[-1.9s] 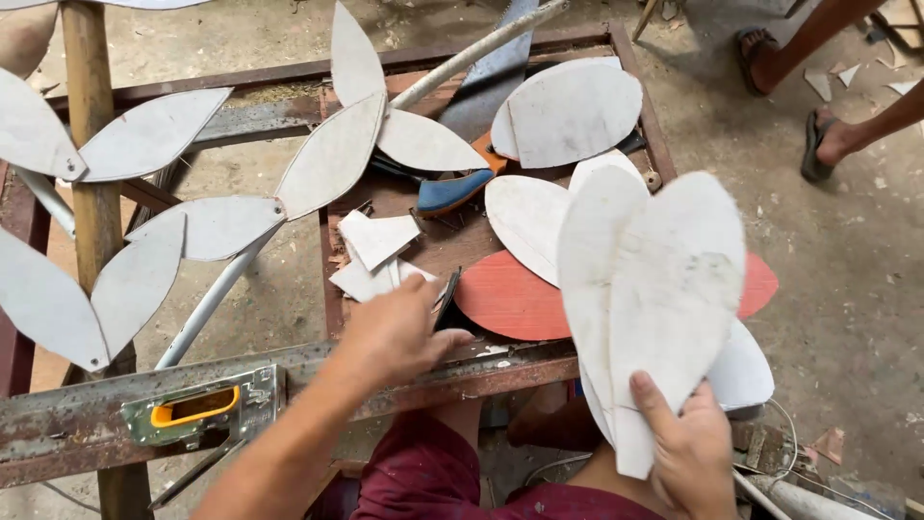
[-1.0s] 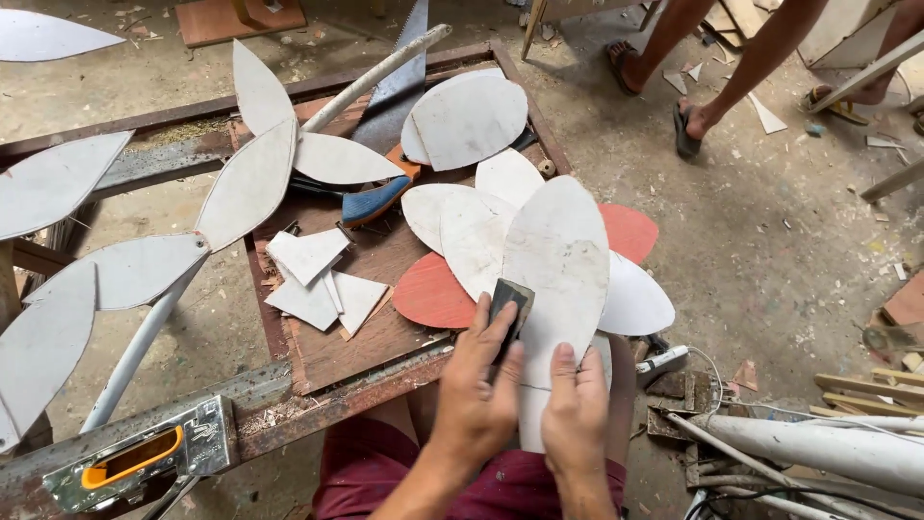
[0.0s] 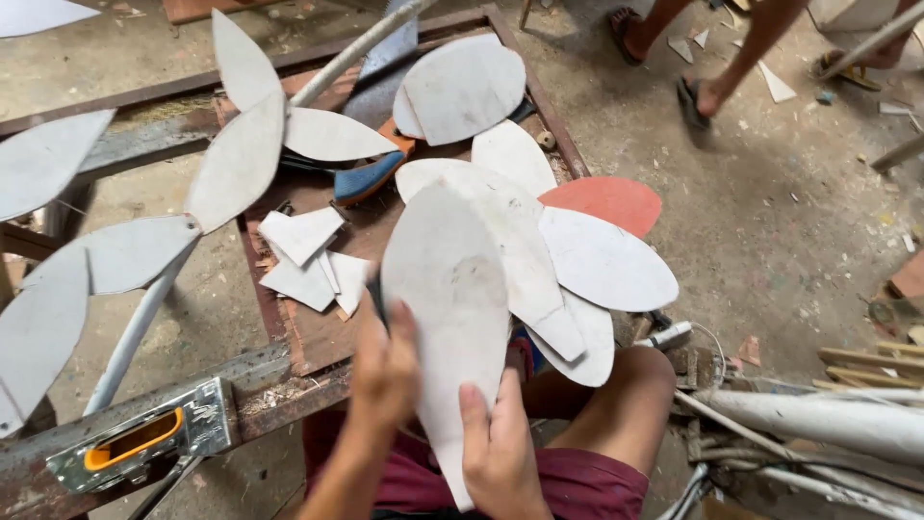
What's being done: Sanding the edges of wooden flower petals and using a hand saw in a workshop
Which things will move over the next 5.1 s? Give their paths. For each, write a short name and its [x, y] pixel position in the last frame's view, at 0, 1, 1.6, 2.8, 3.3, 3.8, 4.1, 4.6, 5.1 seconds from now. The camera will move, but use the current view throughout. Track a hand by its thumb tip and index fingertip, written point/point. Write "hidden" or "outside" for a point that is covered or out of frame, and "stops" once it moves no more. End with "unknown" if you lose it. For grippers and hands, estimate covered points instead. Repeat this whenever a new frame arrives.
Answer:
folded black sandpaper: [378, 299] [448, 342] [377, 358] [243, 300] [248, 287] [247, 284] [294, 275] [347, 258] [279, 196]
white wooden petal with dark smudge: [446, 318] [489, 435] [530, 397] [334, 338] [336, 328] [337, 324] [370, 329] [407, 330] [330, 273]
white wooden petal with pencil line: [523, 253] [523, 253] [523, 253] [488, 265] [555, 275] [510, 247] [485, 261] [475, 219] [480, 250]
left hand: [397, 294]/[392, 255] [453, 356]/[488, 323] [384, 370]/[398, 320] [277, 288]/[276, 291] [279, 280]/[278, 284] [281, 273]/[282, 275] [322, 267]/[327, 256] [356, 259]/[364, 260] [294, 199]/[293, 183]
right hand: [470, 387]/[473, 371] [510, 386]/[497, 389] [566, 365]/[549, 350] [510, 313]/[558, 245] [527, 306]/[511, 311] [546, 269]/[541, 269] [516, 287]/[533, 257] [466, 290]/[427, 293] [478, 273]/[549, 228]

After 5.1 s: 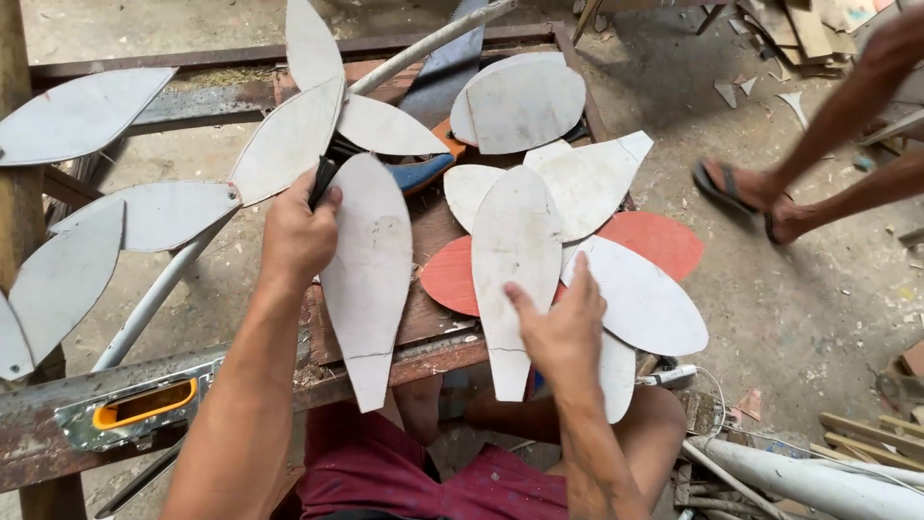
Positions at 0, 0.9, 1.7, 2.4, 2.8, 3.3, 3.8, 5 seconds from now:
folded black sandpaper: [322, 181] [362, 235] [328, 202] [499, 297] [463, 330] [399, 379] [428, 372] [428, 249]
white wooden petal with dark smudge: [367, 267] [327, 299] stops
white wooden petal with pencil line: [515, 267] [434, 257] [389, 228] [359, 229] stops
white wooden petal with brown tip: [589, 183] [589, 183] [642, 122] [568, 250] [499, 217] [506, 226] [470, 256] [449, 379]
left hand: [336, 186]/[337, 170] [390, 238]/[376, 208] [339, 218]/[333, 177] [508, 312]/[487, 237] [469, 332]/[429, 258] [411, 398]/[398, 330] [443, 370]/[395, 308] [427, 260]/[460, 221]
right hand: [508, 289]/[584, 255] [567, 221]/[578, 196] [684, 126]/[685, 147] [573, 299]/[578, 290] [527, 273]/[537, 268] [519, 260]/[538, 241] [489, 302]/[494, 300] [471, 342]/[465, 332]

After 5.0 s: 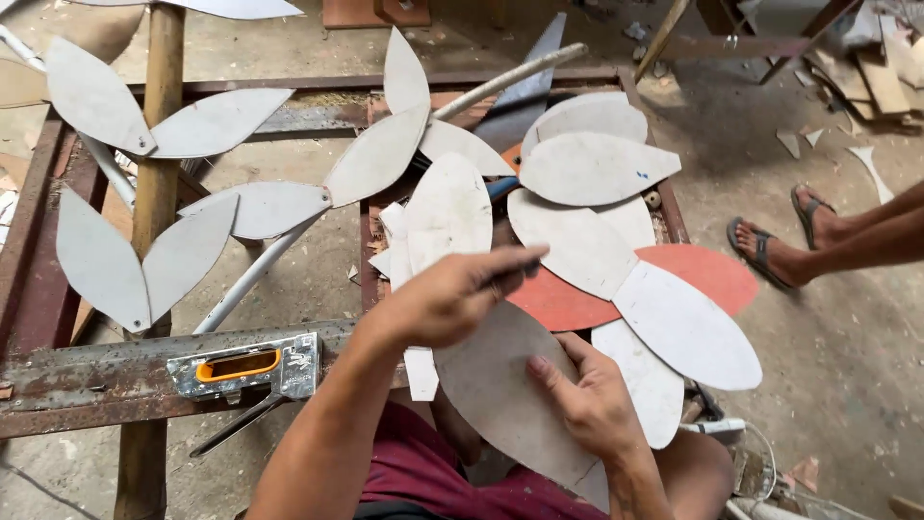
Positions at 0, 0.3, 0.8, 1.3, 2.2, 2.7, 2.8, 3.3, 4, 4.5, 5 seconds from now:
folded black sandpaper: [508, 272] [436, 263] [581, 363] [566, 361] [540, 359] [602, 307] [562, 384] [521, 317] [518, 310] [480, 263] [522, 293]
white wooden petal with brown tip: [517, 393] [530, 414] [557, 461] [598, 440] [607, 492] [625, 354] [673, 330] [584, 422] [525, 417] [527, 415] [551, 385]
left hand: [506, 281]/[539, 249] [461, 310]/[472, 252] [544, 385]/[590, 339] [513, 390]/[585, 335] [535, 389]/[594, 363] [577, 347]/[605, 283] [548, 400]/[566, 337] [503, 319]/[538, 306] [496, 363]/[527, 327] [460, 312]/[495, 275] [472, 332]/[522, 301]
right hand: [535, 363]/[527, 354] [558, 400]/[553, 403] [587, 381]/[575, 376] [616, 363]/[603, 363] [595, 414]/[602, 434] [702, 288]/[692, 308] [765, 287]/[758, 282] [651, 429]/[640, 395] [568, 419]/[551, 405] [579, 427]/[570, 409] [596, 421]/[599, 393]

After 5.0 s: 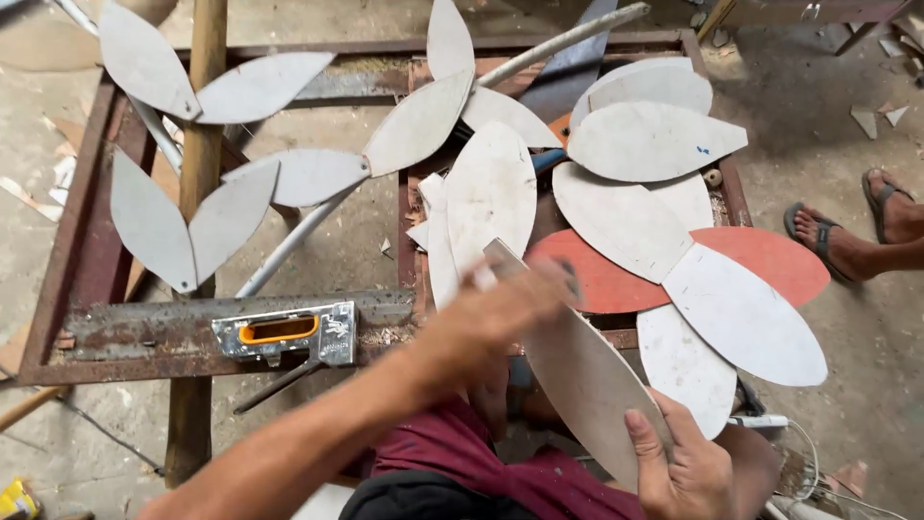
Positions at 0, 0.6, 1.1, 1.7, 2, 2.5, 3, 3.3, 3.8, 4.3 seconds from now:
folded black sandpaper: [563, 282] [503, 276] [444, 194] [571, 279] [618, 405] [687, 403] [545, 329] [616, 288] [550, 201] [546, 190]
white wooden petal with brown tip: [589, 378] [583, 385] [575, 373] [629, 306] [772, 324] [698, 328] [711, 349] [581, 382] [610, 378] [584, 349]
left hand: [509, 321]/[563, 291] [477, 387]/[534, 287] [421, 242]/[440, 195] [556, 335]/[573, 274] [578, 443]/[600, 390] [614, 414]/[670, 398] [531, 359]/[546, 307] [562, 333]/[613, 279] [553, 271]/[579, 223] [521, 261]/[565, 215]
right hand: [636, 419]/[640, 390] [641, 428]/[644, 397] [642, 430]/[633, 413] [634, 358]/[646, 338] [744, 373]/[743, 371] [775, 382]/[726, 322] [754, 375]/[750, 333] [618, 393]/[655, 334] [647, 385]/[645, 340] [621, 364]/[602, 338]

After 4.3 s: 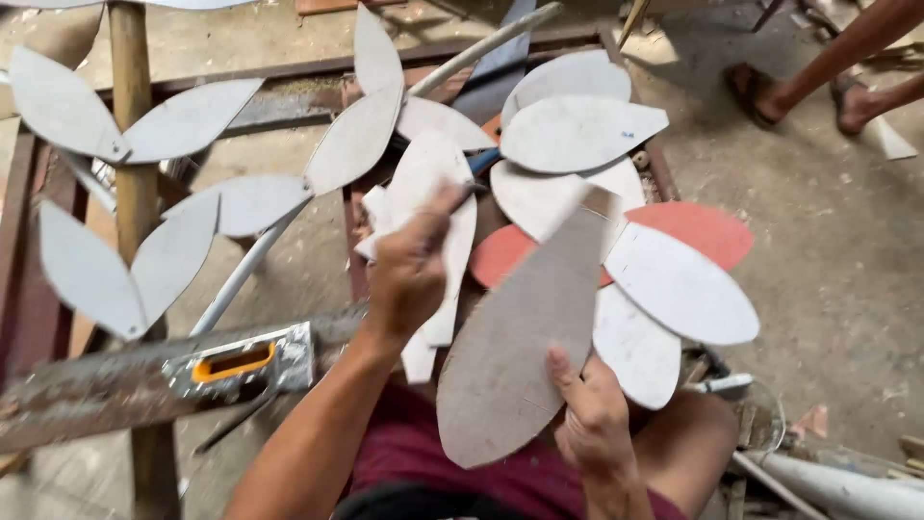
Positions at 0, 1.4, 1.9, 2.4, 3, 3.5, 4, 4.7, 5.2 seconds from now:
folded black sandpaper: [462, 195] [634, 377] [609, 248] [621, 359] [553, 308] [617, 343] [573, 221] [547, 250] [528, 270]
white wooden petal with brown tip: [520, 339] [622, 295] [580, 395] [655, 315] [651, 308] [636, 262] [582, 318] [569, 349] [689, 319]
left hand: [449, 265]/[482, 217] [630, 451]/[643, 383] [624, 330]/[630, 275] [622, 415]/[628, 362] [537, 344]/[558, 289] [592, 411]/[600, 364] [538, 288]/[574, 236] [528, 311]/[552, 261] [541, 179]/[511, 142]
right hand: [551, 347]/[538, 327] [705, 340]/[581, 338] [659, 411]/[629, 356] [734, 364]/[646, 286] [646, 329]/[657, 313] [645, 318]/[588, 293] [665, 347]/[600, 275] [578, 382]/[583, 334] [730, 348]/[717, 338]

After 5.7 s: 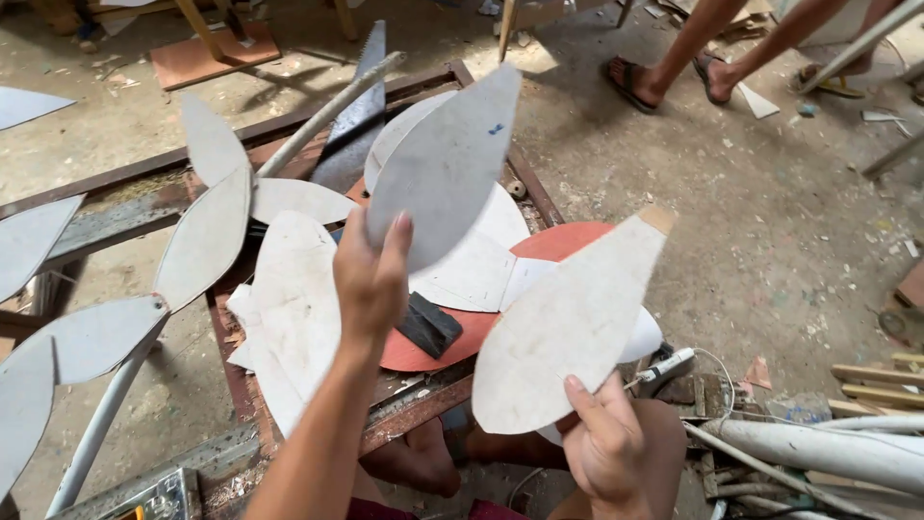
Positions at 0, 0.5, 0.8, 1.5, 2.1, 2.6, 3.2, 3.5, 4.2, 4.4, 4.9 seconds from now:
folded black sandpaper: [427, 325] [427, 325] [427, 325] [436, 314] [385, 362] [433, 343] [467, 362] [460, 412] [373, 330] [428, 352] hidden
white wooden petal with brown tip: [566, 332] [596, 297] [506, 465] [525, 388] [516, 388] [514, 372] [513, 349] [511, 333] stops
white wooden petal with blue mark: [440, 170] [526, 311] [558, 335] [533, 296] [528, 288] [519, 328] [534, 344] [594, 314] [468, 432] [470, 447] [493, 443]
left hand: [410, 226]/[396, 210] [488, 401]/[452, 335] [485, 406]/[471, 347] [418, 342]/[429, 333] [412, 376]/[358, 322] [438, 376]/[435, 311] [482, 375]/[458, 302] [474, 436]/[437, 361] [363, 356]/[375, 296] [400, 359]/[413, 310] [417, 312]/[403, 340]
right hand: [573, 383]/[580, 329] [586, 382]/[584, 355] [594, 383]/[601, 342] [555, 299]/[584, 287] [477, 338]/[567, 265] [534, 330]/[529, 301] [534, 369]/[539, 322] [604, 348]/[619, 329] [490, 439]/[482, 403] [484, 430]/[477, 404] [511, 447]/[503, 412]

